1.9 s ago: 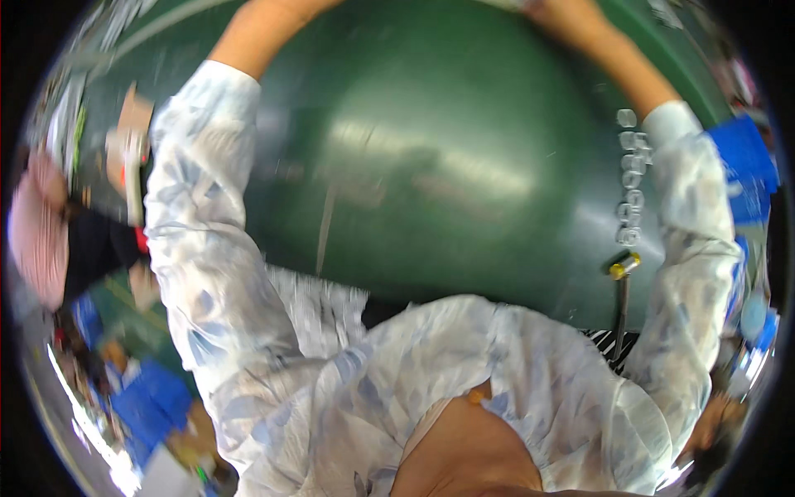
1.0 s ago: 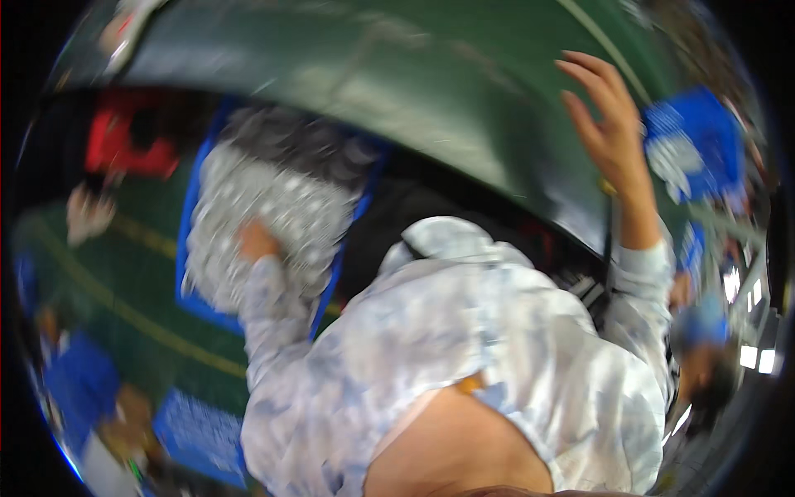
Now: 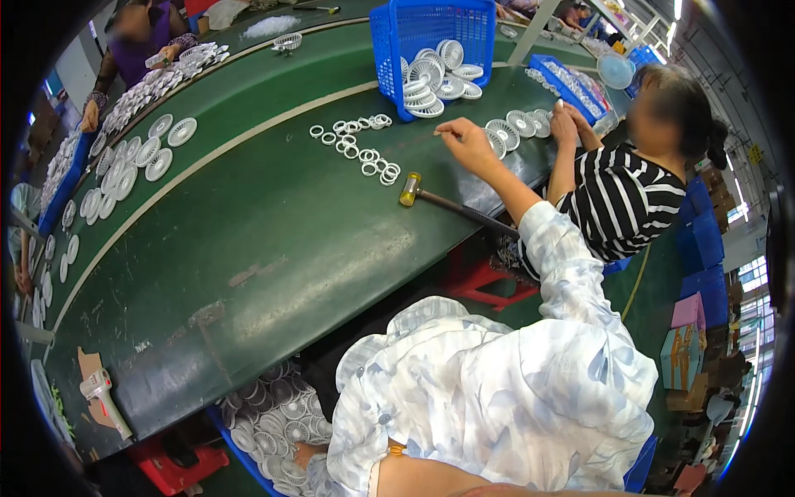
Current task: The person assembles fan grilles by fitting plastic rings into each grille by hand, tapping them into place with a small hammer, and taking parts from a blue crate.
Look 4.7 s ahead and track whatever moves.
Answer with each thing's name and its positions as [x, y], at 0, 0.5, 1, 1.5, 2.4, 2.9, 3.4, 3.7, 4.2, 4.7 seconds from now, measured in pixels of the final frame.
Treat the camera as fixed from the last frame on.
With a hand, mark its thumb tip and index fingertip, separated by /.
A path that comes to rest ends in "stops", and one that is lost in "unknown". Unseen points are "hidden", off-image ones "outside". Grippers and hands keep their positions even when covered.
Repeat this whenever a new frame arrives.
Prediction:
white round fan grille: hidden hidden hidden hidden hidden hidden hidden hidden [279, 474] [320, 212]
left hand: [302, 428]/[274, 429] [317, 459]/[295, 460] [329, 452]/[303, 458] [325, 454]/[312, 458] [320, 462]/[310, 481] [341, 472]/[318, 485] [363, 482]/[321, 476] [366, 478]/[339, 480] [280, 483]/[246, 468] [310, 229]/[272, 201]
right hand: [440, 136]/[437, 130] [376, 182]/[376, 149] [396, 145]/[387, 125] [394, 139]/[389, 120] [400, 132]/[394, 116] [399, 131]/[393, 115] [401, 125]/[396, 109] [397, 127]/[392, 111] [375, 167]/[372, 137] [364, 163]/[362, 147]

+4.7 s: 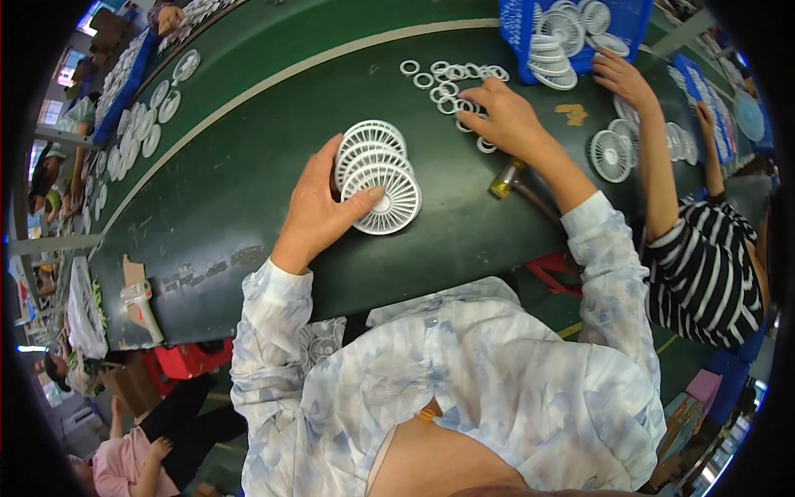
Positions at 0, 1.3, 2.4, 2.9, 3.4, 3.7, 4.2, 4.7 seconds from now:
white round fan grille: [381, 199] [348, 247] [301, 226] [164, 211] stops
white round fan grille: [376, 171] [356, 189] [356, 189] [356, 189] [367, 188] [380, 212] [382, 233] [354, 240]
small white plastic ring: hidden hidden hidden [445, 104] [441, 189] [430, 187] [394, 226] hidden
left hand: [374, 193]/[339, 145] [352, 239]/[366, 226] [297, 234]/[287, 238] [186, 202]/[171, 200] [373, 214]/[338, 174] [372, 212]/[370, 206] [387, 237]/[389, 214] [359, 239]/[352, 236]
right hand: [461, 118]/[463, 96] [393, 241]/[370, 223] [387, 207]/[378, 183] [444, 107]/[448, 94] [449, 193]/[443, 185] [438, 200]/[426, 176] [411, 233]/[396, 214] [373, 250]/[363, 231]

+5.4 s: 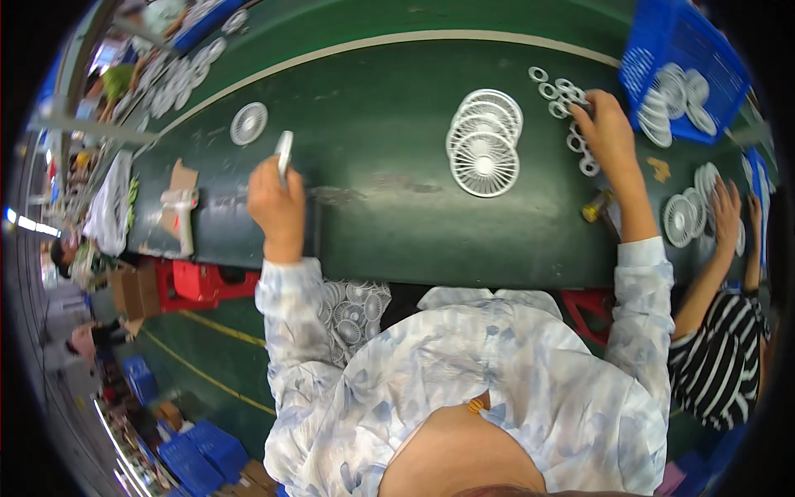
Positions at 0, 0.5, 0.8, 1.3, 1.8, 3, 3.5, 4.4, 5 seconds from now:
white round fan grille: [284, 154] [234, 174] stops
white round fan grille: [484, 164] [484, 164] [482, 162] [465, 204] [475, 201] [272, 188] [249, 206] stops
white round fan grille: [483, 125] [483, 125] [483, 125] [483, 125] [483, 125] [483, 125] [478, 148] [488, 198] [479, 198]
small white plastic ring: hidden [567, 119] [528, 188] [521, 190] [480, 204] hidden hidden hidden hidden
small white plastic ring: hidden hidden hidden hidden hidden [555, 91] [526, 103] [483, 196] [475, 198]
left hand: [288, 174]/[281, 167] [397, 186]/[390, 147] [472, 191]/[481, 138] [448, 191]/[440, 170] [461, 208]/[463, 194] [278, 203]/[272, 190] [453, 169]/[437, 117] [466, 198]/[474, 180] [459, 206]/[464, 183]
right hand: [571, 105]/[584, 95] [570, 116]/[566, 104] [533, 184]/[527, 174] [523, 200]/[518, 181] [487, 214]/[485, 194] [560, 96]/[560, 90] [534, 112]/[534, 107] [492, 211]/[495, 187] [486, 211]/[485, 186]

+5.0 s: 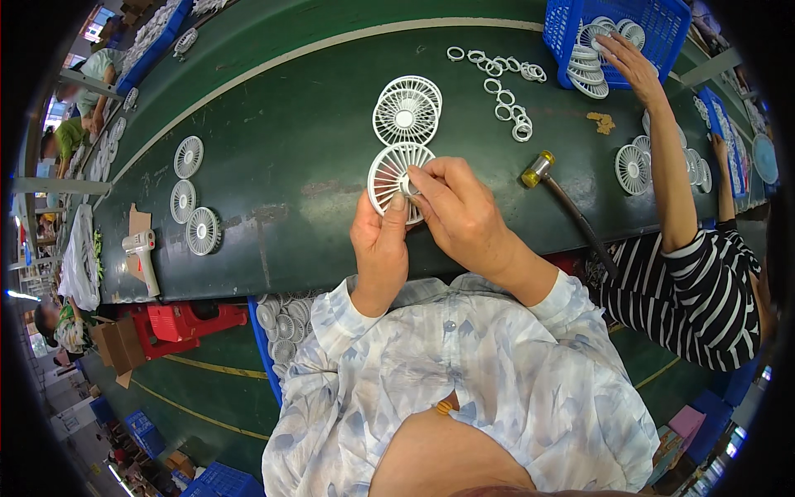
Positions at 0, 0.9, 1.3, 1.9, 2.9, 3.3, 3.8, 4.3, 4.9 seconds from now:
white round fan grille: [402, 181] [397, 174] [405, 185] [389, 185] [226, 175] stops
white round fan grille: [405, 118] [405, 118] [405, 118] [405, 118] [405, 118] [405, 118] [412, 122] [419, 168] [411, 172]
small white plastic ring: hidden hidden hidden hidden [471, 106] [480, 158] [456, 145] [426, 173] [414, 180]
left hand: [395, 196]/[398, 172] [390, 179]/[385, 164] [402, 193]/[396, 176] [389, 191]/[381, 188] [387, 177]/[369, 136] [422, 164]/[405, 125] [417, 153]/[399, 111] [401, 164]/[405, 162] [401, 190]/[404, 175]
right hand: [423, 197]/[416, 171] [411, 190]/[412, 162] [423, 202]/[417, 181] [408, 202]/[403, 181] [476, 116]/[462, 92] [487, 169]/[486, 163] [460, 160]/[457, 135] [434, 186]/[432, 163] [427, 194]/[416, 169]

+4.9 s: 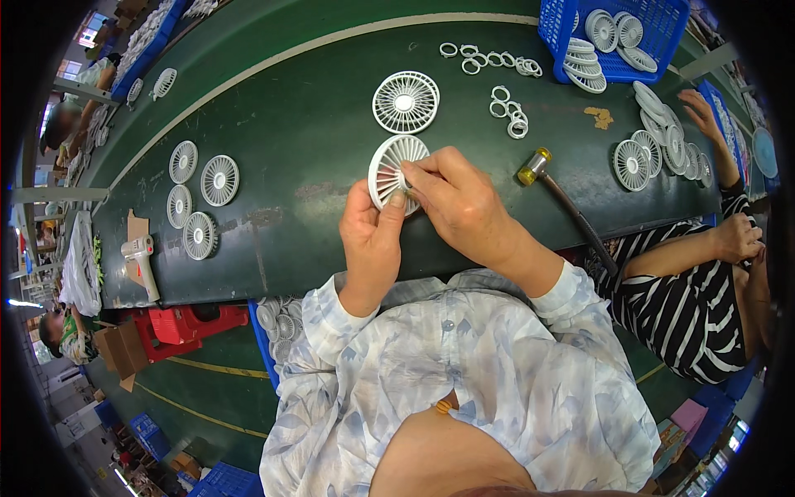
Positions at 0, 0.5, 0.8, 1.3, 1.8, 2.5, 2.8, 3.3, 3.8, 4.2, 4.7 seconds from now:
white round fan grille: [400, 175] [394, 176] [387, 167] [336, 109] [192, 120] [185, 125] stops
white round fan grille: [405, 103] [405, 103] [405, 103] [405, 103] [405, 103] [411, 100] [413, 119] [416, 174] [409, 172] [396, 173] [257, 97]
small white plastic ring: hidden hidden hidden hidden [478, 70] [460, 153] [457, 155] [420, 177] [418, 180] hidden hidden
left hand: [395, 191]/[398, 175] [387, 180]/[380, 180] [387, 168]/[380, 170] [340, 125]/[333, 118] [202, 125]/[193, 118] [412, 119]/[389, 79] [403, 121]/[383, 113] [403, 183]/[413, 167] [409, 199]/[406, 184] [406, 183]/[397, 182] [255, 109]/[251, 99]
right hand: [422, 194]/[409, 169] [410, 197]/[400, 173] [403, 187]/[396, 166] [426, 140]/[422, 112] [473, 76]/[487, 61] [466, 158]/[466, 151] [464, 163]/[463, 151] [430, 192]/[425, 168] [427, 194]/[423, 170] [420, 190]/[415, 167] [492, 139]/[490, 114]

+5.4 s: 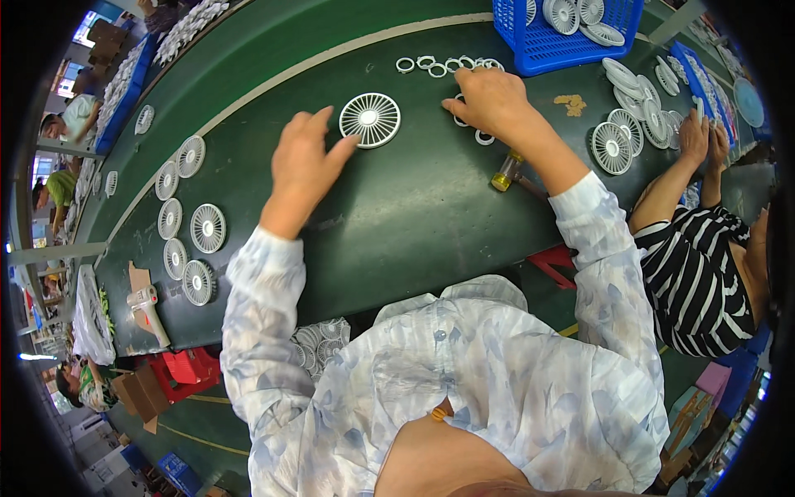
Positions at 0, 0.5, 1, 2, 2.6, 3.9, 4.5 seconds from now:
white round fan grille: [370, 121] [381, 135] [390, 178] [372, 225] [375, 225] [363, 225] [375, 222]
small white plastic ring: hidden [434, 109] [425, 145] [450, 147] [469, 138] [605, 98] outside
left hand: [354, 142]/[329, 114] [374, 135]/[354, 114] [374, 181]/[384, 170] [372, 236]/[366, 225] [372, 236]/[367, 226] [354, 236]/[348, 221] [370, 232]/[364, 225]
right hand: [451, 100]/[463, 86] [442, 94]/[431, 97] [439, 134]/[431, 143] [464, 153]/[439, 123] [485, 139]/[459, 119] [609, 100]/[603, 90] unknown

